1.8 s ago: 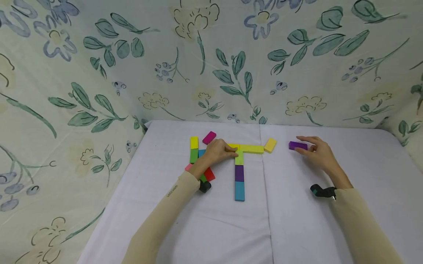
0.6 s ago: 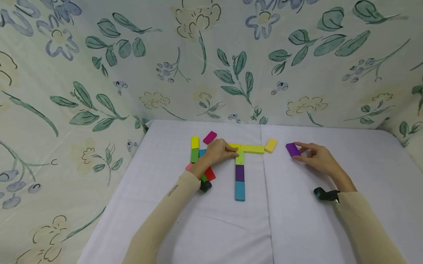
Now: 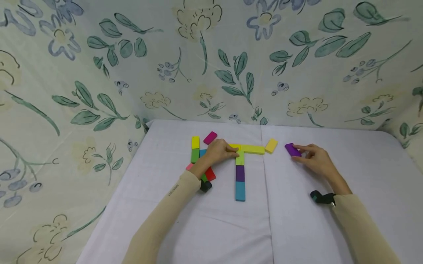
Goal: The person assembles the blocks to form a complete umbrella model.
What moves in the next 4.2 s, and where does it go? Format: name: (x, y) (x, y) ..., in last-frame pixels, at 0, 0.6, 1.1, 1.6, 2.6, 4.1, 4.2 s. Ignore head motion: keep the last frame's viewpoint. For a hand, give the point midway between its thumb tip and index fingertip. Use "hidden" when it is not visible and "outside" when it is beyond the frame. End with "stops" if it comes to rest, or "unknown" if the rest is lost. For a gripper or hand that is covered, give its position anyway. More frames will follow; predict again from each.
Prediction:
purple block: (293, 150) (294, 150) (293, 149) (289, 143) (271, 133) stops
right hand: (298, 152) (300, 152) (300, 151) (295, 144) (277, 133) stops

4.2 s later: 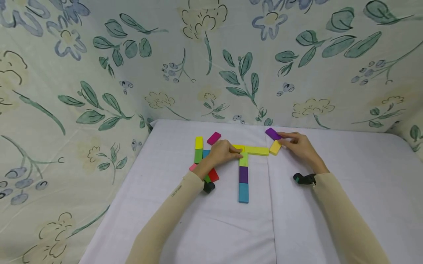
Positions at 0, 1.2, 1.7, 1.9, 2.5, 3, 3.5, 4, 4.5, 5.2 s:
magenta block: (214, 138) (214, 138) (214, 138) (214, 138) (214, 138) (214, 138) (214, 137) (221, 133) (238, 130) (251, 129)
left hand: (245, 154) (245, 153) (245, 153) (245, 153) (245, 152) (221, 136) (219, 139) (225, 133) (241, 130) (253, 130)

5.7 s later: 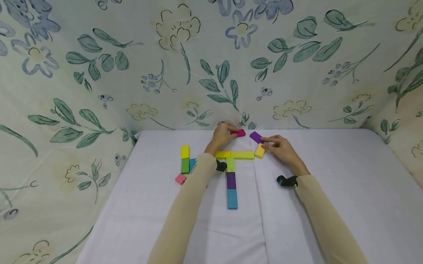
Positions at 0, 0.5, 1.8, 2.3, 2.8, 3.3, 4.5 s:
left hand: (241, 134) (244, 132) (246, 131) (246, 131) (247, 131) (247, 131) (215, 145)

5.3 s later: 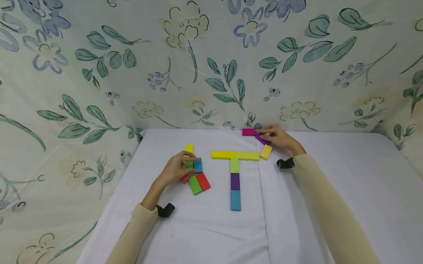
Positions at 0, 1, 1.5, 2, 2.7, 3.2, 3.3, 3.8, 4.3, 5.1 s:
blue block: (198, 165) (198, 165) (199, 165) (200, 167) (201, 159) (219, 135) (224, 133) (232, 132) stops
left hand: (201, 167) (201, 169) (204, 170) (203, 169) (203, 160) (222, 134) (227, 132) (236, 132) (236, 134) (239, 136)

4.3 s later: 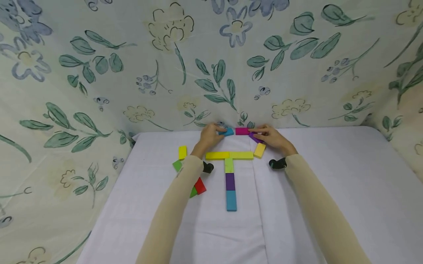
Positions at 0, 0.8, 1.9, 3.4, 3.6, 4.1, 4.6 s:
left hand: (229, 134) (232, 135) (231, 134) (186, 152) stops

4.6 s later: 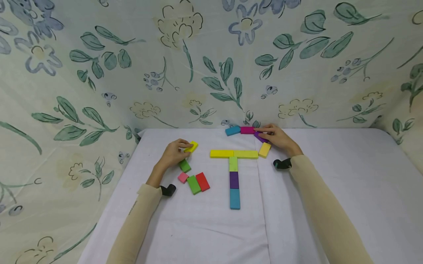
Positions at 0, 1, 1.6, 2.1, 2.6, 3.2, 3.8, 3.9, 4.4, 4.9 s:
bright yellow block: (191, 147) (196, 143) (211, 134) (217, 134) (218, 136) stops
left hand: (194, 149) (200, 144) (216, 135) (223, 135) stops

